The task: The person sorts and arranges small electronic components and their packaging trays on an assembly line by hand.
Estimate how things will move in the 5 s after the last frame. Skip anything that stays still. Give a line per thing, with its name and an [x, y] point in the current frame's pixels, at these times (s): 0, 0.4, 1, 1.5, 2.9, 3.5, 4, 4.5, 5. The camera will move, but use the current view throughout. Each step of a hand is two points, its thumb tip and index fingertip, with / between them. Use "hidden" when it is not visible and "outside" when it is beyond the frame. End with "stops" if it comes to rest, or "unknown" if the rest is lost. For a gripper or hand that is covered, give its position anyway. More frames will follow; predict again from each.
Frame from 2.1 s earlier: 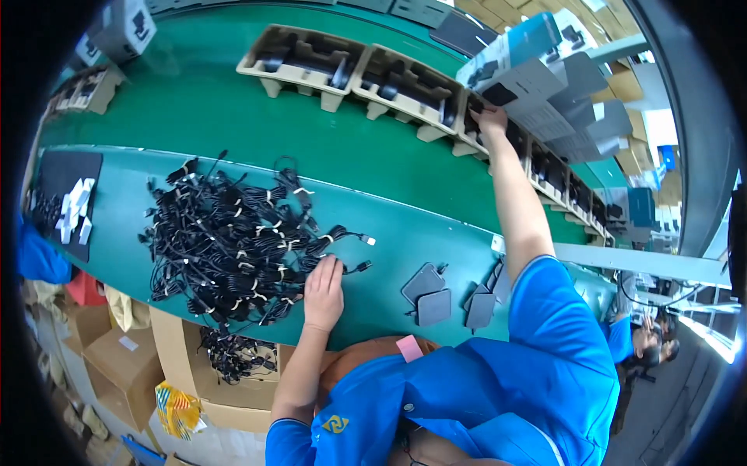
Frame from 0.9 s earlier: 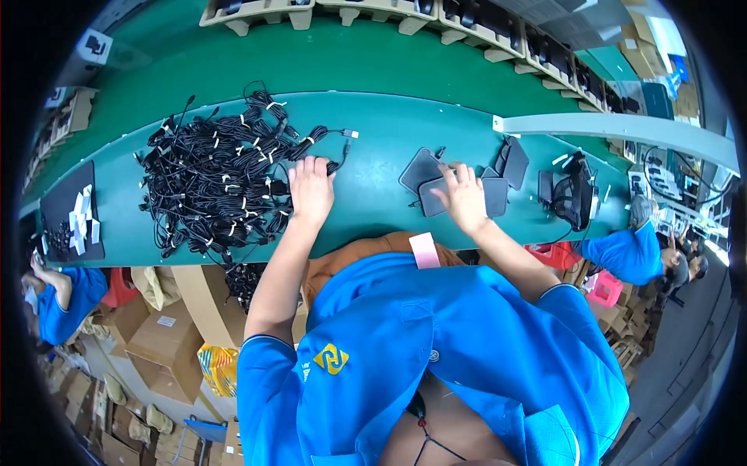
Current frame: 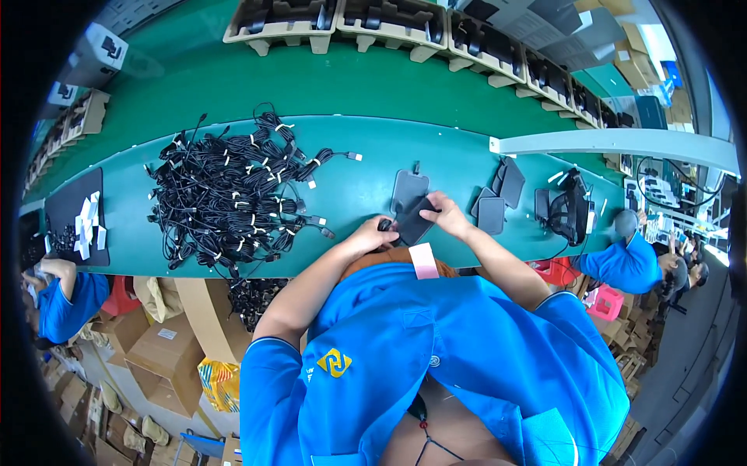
dark gray square pad with stem: [414, 220] [423, 43] [418, 15] [435, 20] stops
coiled black USB cable: [386, 226] [357, 220] [338, 209] [345, 199] [361, 208] [412, 21] [398, 17] [392, 23] [401, 22]
left hand: [396, 231]/[392, 223] [367, 231]/[359, 216] [344, 215]/[336, 204] [349, 209]/[350, 202] [356, 193]/[359, 186] [316, 213]/[316, 196] [317, 216]/[317, 199] unknown
right hand: [424, 213]/[425, 195] [439, 26]/[431, 18] outside [347, 78]/[343, 57] [374, 210]/[375, 194] [417, 35]/[424, 32] [398, 15]/[404, 11] [389, 21]/[397, 24] [404, 30]/[406, 23]

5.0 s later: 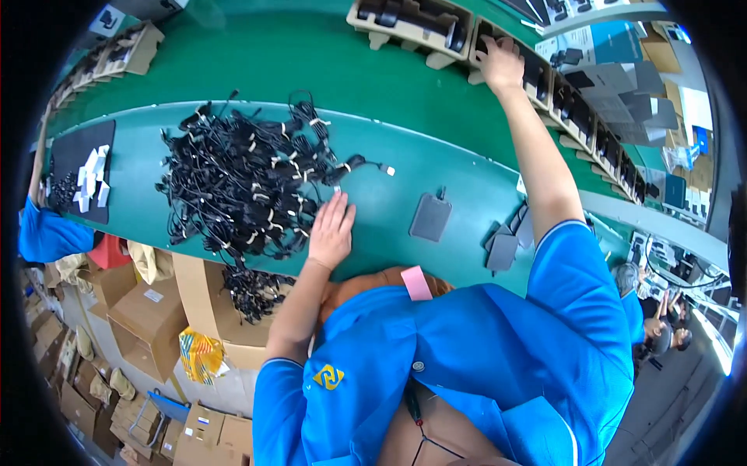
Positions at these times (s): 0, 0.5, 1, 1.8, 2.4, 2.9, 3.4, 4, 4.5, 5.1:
dark gray square pad with stem: [431, 218] [427, 214] [431, 211] [481, 92] [453, 27] [464, 27] [457, 31] [495, 48] stops
coiled black USB cable: [310, 119] [310, 119] [310, 119] [310, 119] [310, 119] [310, 119] [310, 119] [324, 111] [400, 125] [418, 146]
left hand: [349, 223]/[354, 205] [349, 219]/[351, 202] [354, 220]/[355, 200] [349, 218]/[351, 202] [347, 223]/[348, 205] [350, 222]/[353, 204] [349, 222]/[352, 204] [351, 216]/[353, 198] [351, 163]/[348, 136] [387, 179]/[383, 153]
right hand: [485, 55]/[489, 47] [422, 250]/[424, 201] [425, 227]/[430, 198] [508, 77]/[503, 66] [469, 12]/[464, 5] [482, 13]/[477, 6] [469, 21]/[471, 15] [318, 120]/[330, 108] [405, 158]/[388, 141] [414, 182]/[410, 167]

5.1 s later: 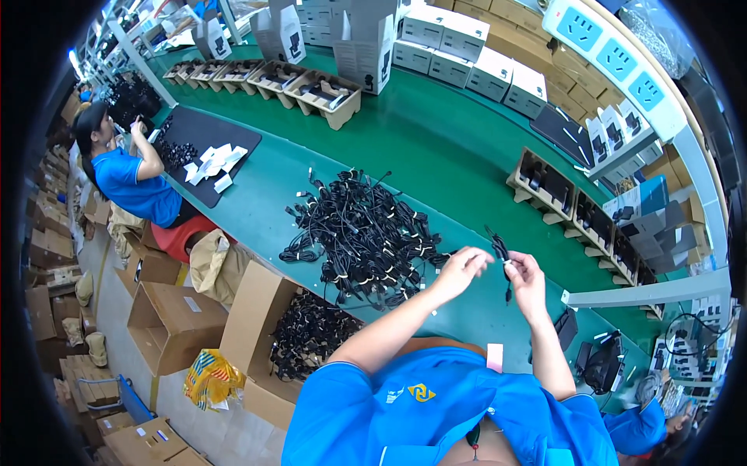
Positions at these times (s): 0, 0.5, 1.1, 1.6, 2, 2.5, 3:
coiled black USB cable: [503, 255] [484, 234] [509, 264] [514, 261] [546, 176] [541, 173] [547, 175]
left hand: [487, 265]/[485, 249] [481, 254]/[487, 243] [491, 278]/[493, 282] [488, 272]/[490, 274] [452, 283]/[453, 282] [452, 297]/[453, 295] [458, 253]/[462, 247]
right hand: [505, 270]/[504, 259] [509, 248]/[507, 231] [525, 262]/[526, 236] [514, 266]/[514, 259] [545, 175]/[549, 179] [525, 170]/[533, 172] [540, 178]/[543, 175]

